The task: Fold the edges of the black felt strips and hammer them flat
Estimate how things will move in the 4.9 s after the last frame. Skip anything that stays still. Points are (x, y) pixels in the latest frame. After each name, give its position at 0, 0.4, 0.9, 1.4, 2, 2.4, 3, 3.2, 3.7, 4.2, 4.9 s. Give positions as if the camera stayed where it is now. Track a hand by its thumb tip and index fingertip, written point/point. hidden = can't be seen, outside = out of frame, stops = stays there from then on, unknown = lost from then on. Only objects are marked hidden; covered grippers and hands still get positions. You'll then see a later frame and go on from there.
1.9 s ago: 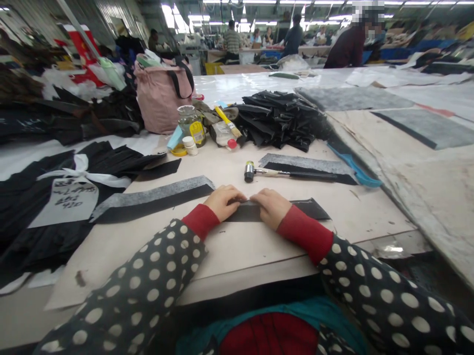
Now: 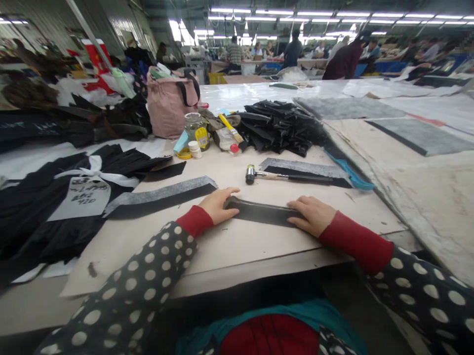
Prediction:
black felt strip with folded edges: (265, 213) (270, 226) (275, 262) (273, 257) (275, 258) (274, 257) (275, 259) (275, 259) (274, 261) (275, 260) (286, 214)
left hand: (236, 211)/(239, 192) (238, 203)/(240, 186) (251, 205)/(256, 194) (245, 198)/(249, 197) (243, 200)/(248, 203) (238, 195)/(245, 195) (251, 203)/(257, 201) (252, 203)/(258, 202) (252, 206)/(257, 206) (254, 208)/(257, 208) (250, 206)/(251, 202)
right hand: (289, 218)/(288, 208) (297, 253)/(283, 238) (279, 205)/(273, 199) (257, 203)/(252, 199) (255, 203)/(252, 203) (256, 204)/(255, 207) (268, 201)/(264, 199) (267, 203)/(262, 201) (269, 204)/(262, 204) (268, 204)/(264, 206) (279, 207)/(275, 204)

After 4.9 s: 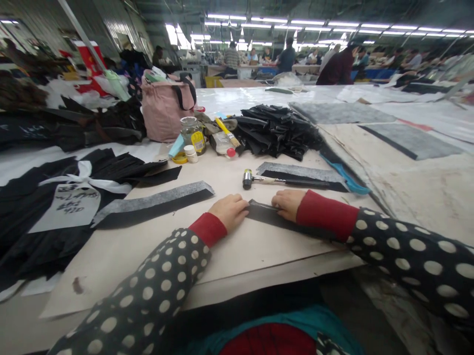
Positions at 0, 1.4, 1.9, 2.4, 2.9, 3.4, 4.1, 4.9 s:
black felt strip with folded edges: (285, 220) (287, 214) (298, 218) (292, 218) (286, 219) (281, 220) (281, 220) (289, 223)
small mallet with black handle: (281, 181) (281, 181) (281, 181) (281, 181) (281, 181) (302, 226) (282, 214) (321, 220)
left hand: (248, 212)/(249, 208) (250, 208)/(256, 203) (255, 213)/(254, 207) (246, 212)/(248, 202) (244, 216)/(242, 210) (242, 222)/(240, 210) (236, 225)/(235, 214) (251, 215)/(255, 205)
right hand: (277, 213)/(273, 209) (258, 209)/(255, 205) (258, 212)/(256, 210) (278, 217)/(276, 202) (287, 181)/(287, 184) (301, 196)/(304, 206) (292, 225)/(281, 209) (339, 236)/(326, 219)

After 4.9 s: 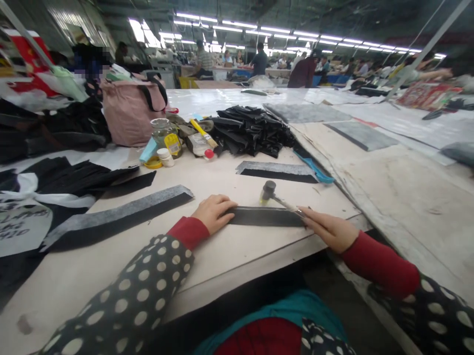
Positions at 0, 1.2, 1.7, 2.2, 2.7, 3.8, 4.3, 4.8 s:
black felt strip with folded edges: (267, 216) (262, 217) (246, 171) hidden hidden hidden hidden hidden
small mallet with black handle: (296, 210) (256, 185) stops
black felt strip with grey border: (277, 172) (277, 172) (277, 172) (277, 172) (281, 169) (273, 151) hidden hidden
left hand: (232, 213)/(236, 203) (221, 210)/(218, 207) (196, 178)/(196, 175) (215, 200)/(222, 193) (216, 198)/(223, 195) (251, 173)/(248, 176) (252, 172)/(248, 174) (248, 183)/(252, 181)
right hand: (311, 222)/(301, 209) (262, 189)/(256, 182) (277, 175)/(264, 169) (258, 92)/(259, 88) (254, 173)/(252, 177) (284, 142)/(279, 146) unknown

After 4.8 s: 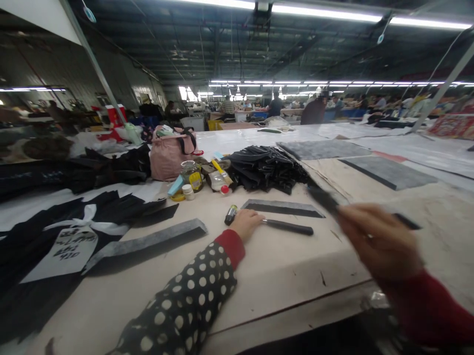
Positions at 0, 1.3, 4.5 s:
black felt strip with one grey edge: (147, 246) (149, 246) (154, 252)
left hand: (259, 222)/(264, 219) (198, 236)/(201, 236) (141, 285)/(143, 275)

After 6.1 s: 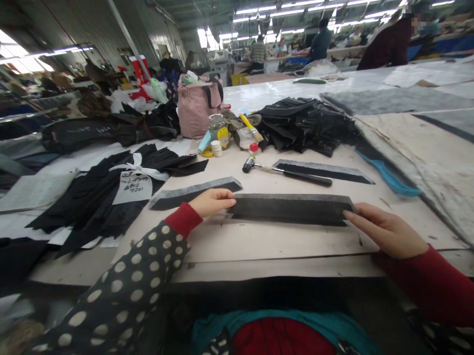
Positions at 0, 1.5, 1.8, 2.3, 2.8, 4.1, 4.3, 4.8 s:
black felt strip with one grey edge: (290, 207) (281, 210) (282, 211) (283, 209) (276, 210) (280, 210) (279, 210) (285, 213)
left hand: (238, 201)/(234, 204) (239, 208)/(231, 211) (239, 208)/(231, 210) (239, 207)/(242, 204) (229, 206)/(235, 208) (291, 223)/(302, 223) (291, 223)/(302, 222) (289, 236)/(294, 218)
right hand: (346, 214)/(349, 221) (334, 219)/(340, 223) (333, 219)/(340, 224) (335, 218)/(328, 205) (332, 225)/(319, 217) (344, 236)/(339, 227) (334, 230)/(327, 218) (301, 238)/(301, 214)

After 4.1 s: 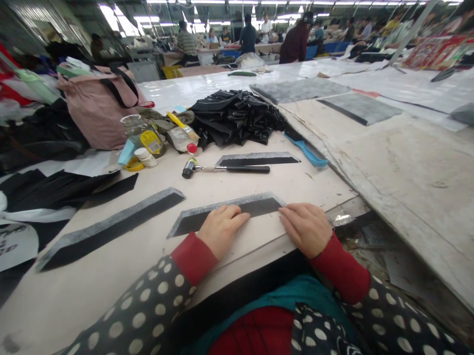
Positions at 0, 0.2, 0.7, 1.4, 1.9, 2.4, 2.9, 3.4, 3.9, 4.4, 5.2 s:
left hand: (238, 222)/(249, 217) (238, 222)/(249, 217) (238, 237)/(241, 215) (173, 256)/(173, 233) (247, 217)/(249, 208) (252, 216)/(254, 212) (249, 210)/(250, 211) (243, 214)/(244, 210) (246, 219)/(251, 215) (245, 221)/(249, 221) (261, 213)/(266, 211)
right hand: (283, 218)/(279, 210) (273, 217)/(267, 206) (250, 233)/(248, 209) (252, 230)/(252, 208) (279, 229)/(271, 218) (273, 226)/(266, 216) (271, 219)/(269, 208) (280, 204)/(273, 208) (275, 203)/(282, 210) (275, 204)/(281, 210) (288, 197)/(289, 200)

